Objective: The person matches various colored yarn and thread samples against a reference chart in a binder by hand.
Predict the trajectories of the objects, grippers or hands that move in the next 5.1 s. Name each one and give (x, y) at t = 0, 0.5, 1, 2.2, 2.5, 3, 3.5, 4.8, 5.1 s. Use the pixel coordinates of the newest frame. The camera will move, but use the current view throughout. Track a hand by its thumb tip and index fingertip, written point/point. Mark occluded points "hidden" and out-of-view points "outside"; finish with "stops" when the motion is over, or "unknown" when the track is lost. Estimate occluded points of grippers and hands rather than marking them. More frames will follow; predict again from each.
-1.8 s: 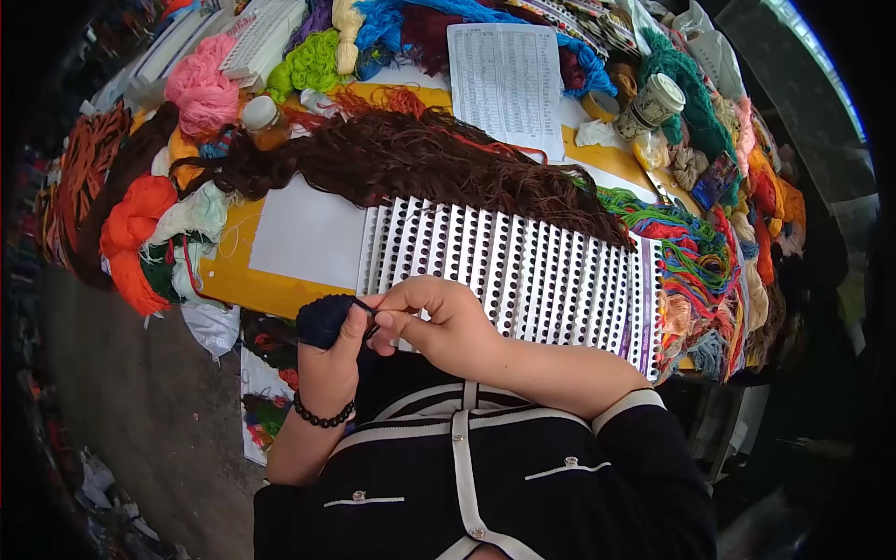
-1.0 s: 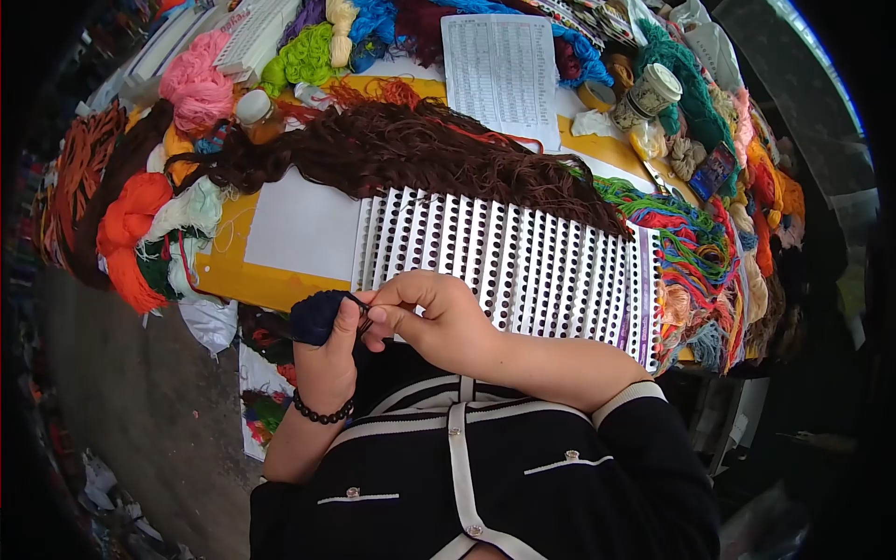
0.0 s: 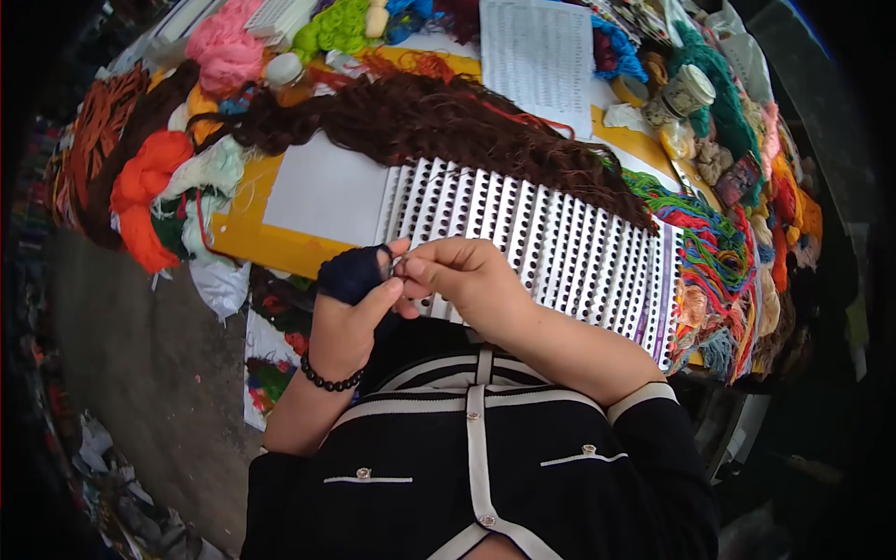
navy blue thread skein: (351, 274) (357, 281) (353, 283) (274, 314) (267, 287) (324, 186) (343, 168) (276, 185) (316, 208)
navy thread strands: hidden hidden hidden (590, 234) (583, 209) (558, 185) (546, 183) (297, 132) (297, 132)
white perforated thread card: (389, 210) (389, 210) (389, 210) (389, 210) (389, 210) (380, 223) (387, 226) (369, 214) (369, 214)
left hand: (393, 280)/(404, 248) (404, 287)/(411, 252) (401, 293)/(409, 254) (201, 311)/(200, 288) (262, 260)/(283, 226) (373, 165)/(381, 164) (395, 158)/(394, 149) (298, 174)/(309, 158) (362, 218)/(374, 180)
right hand: (416, 263)/(400, 275) (405, 287)/(392, 286) (406, 282)/(399, 284) (772, 150)/(766, 147) (575, 134)/(572, 130) (417, 148)/(418, 149) (414, 158)/(416, 172) (391, 170)/(388, 171) (354, 209)/(346, 218)

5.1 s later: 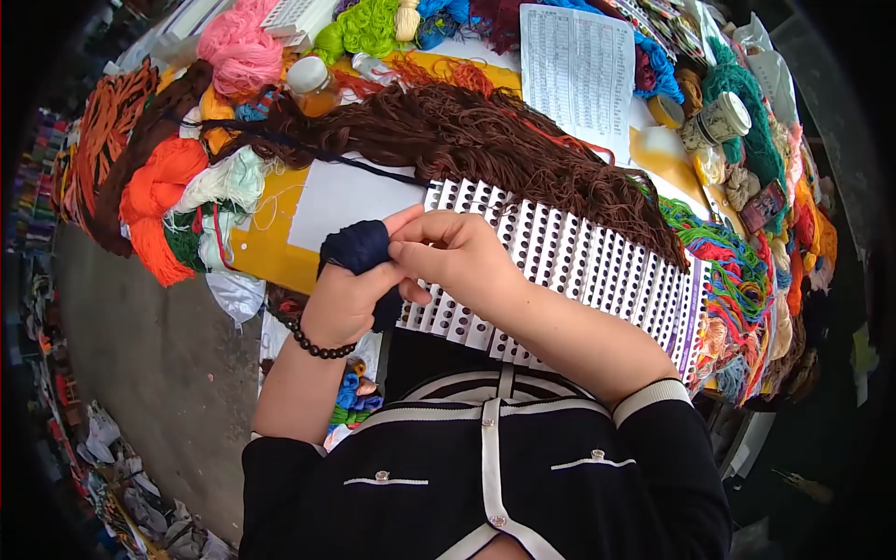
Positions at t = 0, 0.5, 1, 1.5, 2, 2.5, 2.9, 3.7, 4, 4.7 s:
navy blue thread skein: (357, 246) (357, 257) (360, 256) (352, 259) (341, 302) (294, 260) (373, 191) (381, 179) (341, 174) (353, 243)
navy thread strands: hidden hidden hidden hidden (445, 278) (559, 189) (592, 199) (586, 194) (435, 181) (341, 164)
left hand: (410, 263)/(419, 216) (400, 271)/(414, 227) (396, 270)/(415, 235) (394, 253)/(415, 234) (282, 262)/(289, 242) (297, 225)/(318, 204) (439, 181)/(440, 174) (449, 175)/(451, 162) (388, 167)/(392, 153) (393, 259)/(413, 216)
right hand: (401, 253)/(391, 260) (413, 256)/(401, 264) (411, 261)/(403, 265) (411, 253)/(403, 256) (578, 178)/(542, 170) (601, 160)/(600, 148) (468, 188)/(468, 201) (478, 177)/(470, 176) (468, 184)/(466, 184) (404, 248)/(395, 252)

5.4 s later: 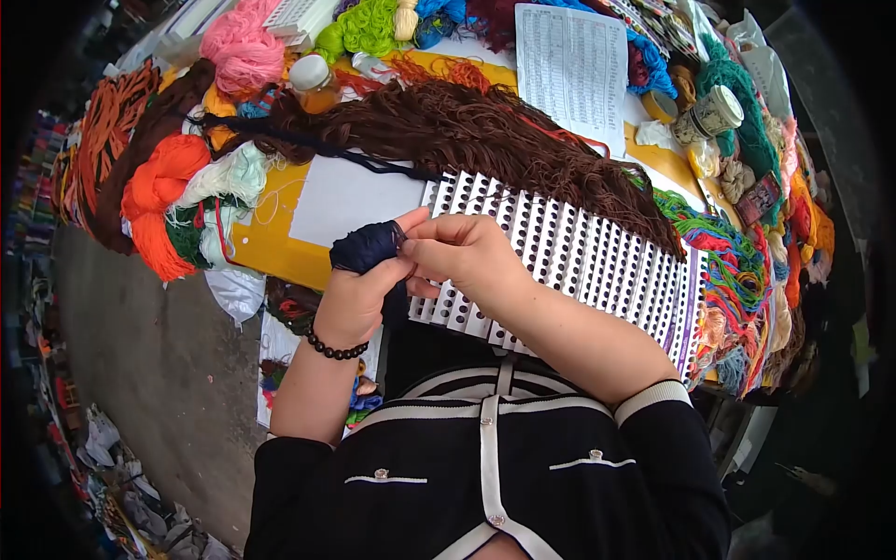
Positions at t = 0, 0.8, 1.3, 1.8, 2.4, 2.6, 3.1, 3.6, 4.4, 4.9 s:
navy blue thread skein: (365, 246) (349, 277) (296, 270) (399, 173) (406, 153) (409, 161) (304, 224) (286, 243) (309, 319) (366, 315)
navy thread strands: hidden (439, 252) (529, 193) (606, 206) (602, 205) (600, 206) (380, 154) (369, 155) hidden hidden
left hand: (409, 256)/(426, 221) (343, 257)/(361, 232) (288, 226)/(300, 199) (465, 174)/(462, 167) (454, 154)/(453, 144) (468, 174)/(471, 158) (259, 118)/(273, 108) (268, 198)/(287, 184) (298, 301)/(315, 282) (406, 334)/(417, 281)
right hand: (415, 247)/(408, 255) (495, 198)/(468, 186) (672, 142)/(666, 136) (485, 181)/(482, 195) (489, 178)/(484, 179) (498, 173)/(493, 168) (485, 182)/(480, 182) (630, 104)/(647, 77) (669, 195)/(655, 184) (442, 325)/(434, 320)

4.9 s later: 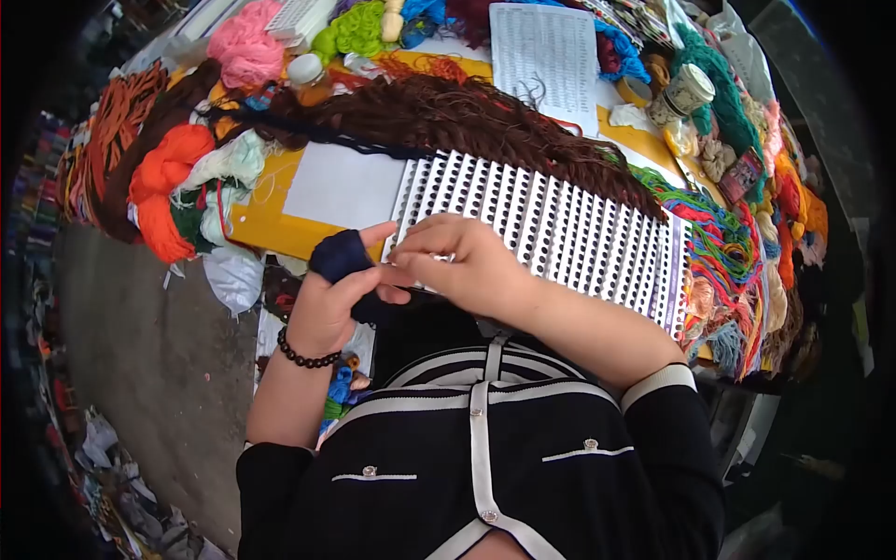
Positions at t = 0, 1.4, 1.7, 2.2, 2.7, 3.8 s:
navy blue thread skein: (342, 258) (353, 264) (342, 266) (278, 293) (391, 158) (393, 138)
navy thread strands: hidden hidden (387, 246) (587, 220) (593, 186) (491, 171)
left hand: (377, 273)/(389, 230) (381, 271)/(398, 238) (370, 260)/(388, 246) (206, 267)/(216, 257) (438, 143)/(445, 152) (429, 154)/(437, 136)
right hand: (409, 265)/(403, 263) (401, 262)/(392, 263) (409, 255)/(401, 252) (770, 135)/(771, 129) (470, 160)/(469, 173) (473, 153)/(469, 155)

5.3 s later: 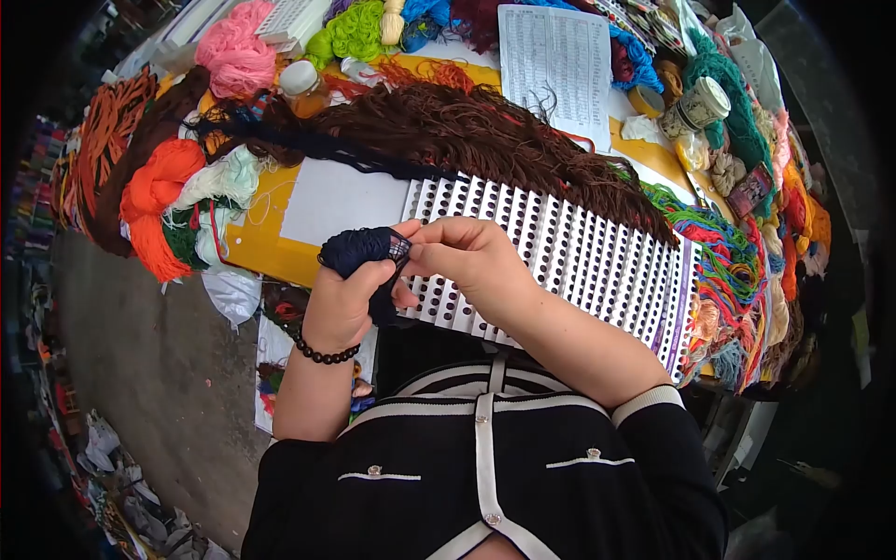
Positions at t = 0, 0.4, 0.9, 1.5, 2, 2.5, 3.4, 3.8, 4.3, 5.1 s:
navy blue thread skein: (358, 249) (367, 254) (361, 256) (291, 296) (417, 171) (410, 158) (271, 223) (316, 230) (309, 244) (371, 286)
navy thread strands: hidden hidden (411, 241) (548, 214) (613, 204) (608, 203) (390, 151) (370, 152) hidden hidden
left hand: (389, 262)/(407, 228) (403, 265)/(417, 232) (399, 246)/(416, 231) (230, 230)/(245, 219) (472, 180)/(475, 179) (461, 173)/(460, 165) (231, 119)/(238, 108) (328, 208)/(348, 202) (317, 226)/(336, 215) (410, 307)/(422, 256)
right hand: (419, 250)/(406, 252) (420, 255)/(412, 254) (426, 250)/(418, 245) (729, 157)/(730, 149) (493, 186)/(492, 200) (497, 180)/(496, 187) (494, 183)/(490, 186) (592, 86)/(611, 58) (640, 110)/(649, 104) (419, 282)/(410, 290)

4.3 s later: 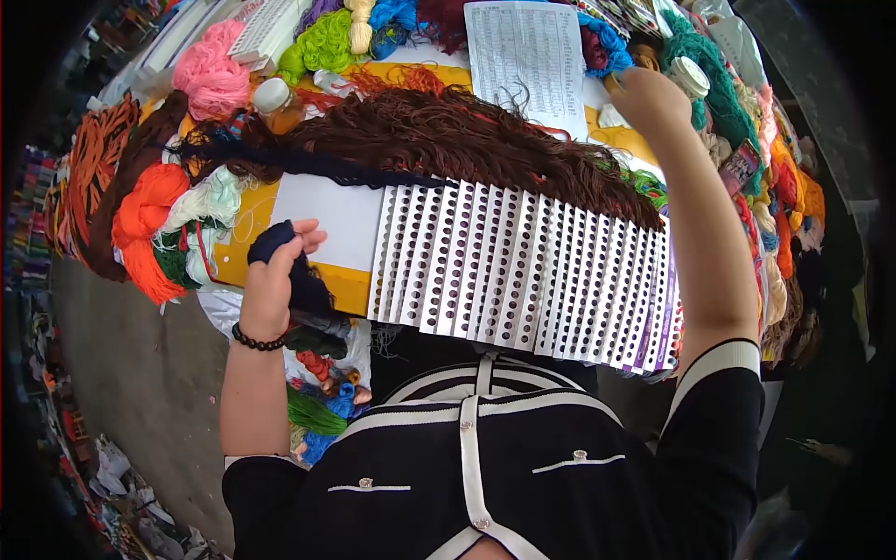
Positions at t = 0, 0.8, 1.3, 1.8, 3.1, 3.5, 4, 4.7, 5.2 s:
navy blue thread skein: (287, 259) (344, 295) (341, 298) (336, 306) (417, 172) (420, 161) (394, 177) (370, 226) (368, 260)
navy thread strands: hidden hidden hidden (409, 303) (607, 216) (600, 214) (466, 183) (349, 170) (349, 170)
left hand: (293, 241)/(311, 228) (383, 314)/(392, 263) (373, 306)/(389, 267) (335, 307)/(353, 277) (465, 189)/(461, 179) (472, 171)/(470, 163) (434, 164)/(433, 151) (406, 238)/(428, 201) (410, 275)/(430, 235)
right hand: (611, 96)/(621, 89) (390, 289)/(382, 297) (397, 294)/(384, 296) (466, 253)/(448, 259) (480, 188)/(480, 202) (498, 179)/(492, 176) (485, 187)/(481, 188) (427, 229)/(419, 228) (442, 256)/(427, 259)

